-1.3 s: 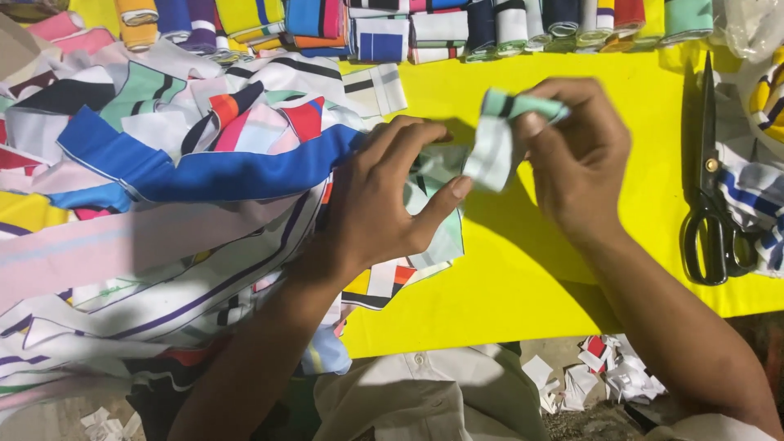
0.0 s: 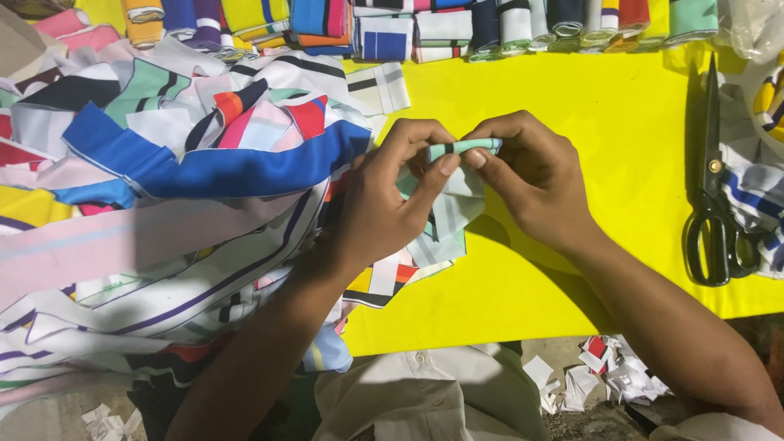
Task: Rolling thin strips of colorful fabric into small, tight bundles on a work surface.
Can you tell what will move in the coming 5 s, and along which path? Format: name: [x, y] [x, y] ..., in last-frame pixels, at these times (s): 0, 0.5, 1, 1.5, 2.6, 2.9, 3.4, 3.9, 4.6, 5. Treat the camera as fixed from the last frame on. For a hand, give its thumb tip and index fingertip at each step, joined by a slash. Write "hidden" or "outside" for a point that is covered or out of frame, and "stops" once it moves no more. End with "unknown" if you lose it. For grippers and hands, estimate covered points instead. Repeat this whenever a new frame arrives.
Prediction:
left hand: [456, 167]/[447, 140] [452, 169]/[447, 148] [448, 167]/[444, 143] [442, 171]/[450, 145] [457, 164]/[450, 140] [456, 162]/[450, 143] [457, 170]/[452, 141] [455, 166]/[450, 145] [455, 165]/[450, 142] [448, 150]/[444, 125]
right hand: [469, 158]/[471, 145] [470, 161]/[472, 143] [469, 162]/[469, 146] [482, 163]/[477, 145] [467, 155]/[462, 137] [473, 157]/[468, 136] [474, 155]/[473, 141] [473, 159]/[469, 145] [472, 159]/[470, 146] [462, 163]/[456, 103]

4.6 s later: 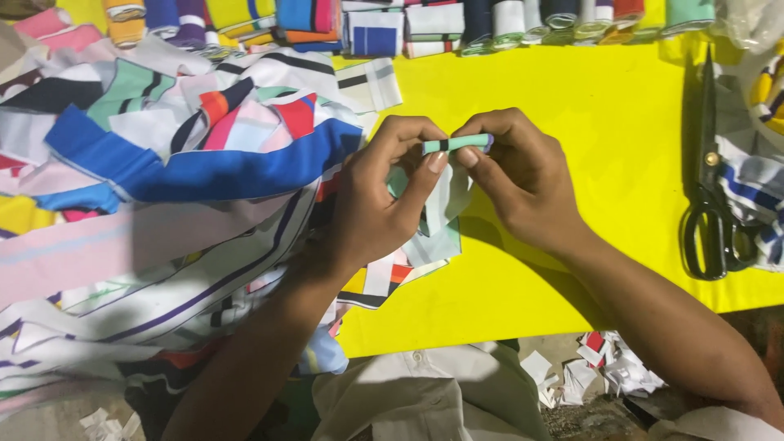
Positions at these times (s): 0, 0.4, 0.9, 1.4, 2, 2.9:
mint green fabric strip with black stripe: [456, 146] [444, 138] [450, 143] [449, 154] [436, 149] [446, 143]
left hand: [444, 161]/[439, 138] [437, 146]/[434, 120] [441, 160]/[438, 132] [443, 173]/[441, 144] [449, 164]/[428, 138] [443, 154]/[435, 132]
right hand: [462, 155]/[460, 141] [452, 159]/[446, 98] [462, 153]/[463, 134] [466, 158]/[457, 141] [452, 158]/[436, 139] [459, 152]/[451, 134]

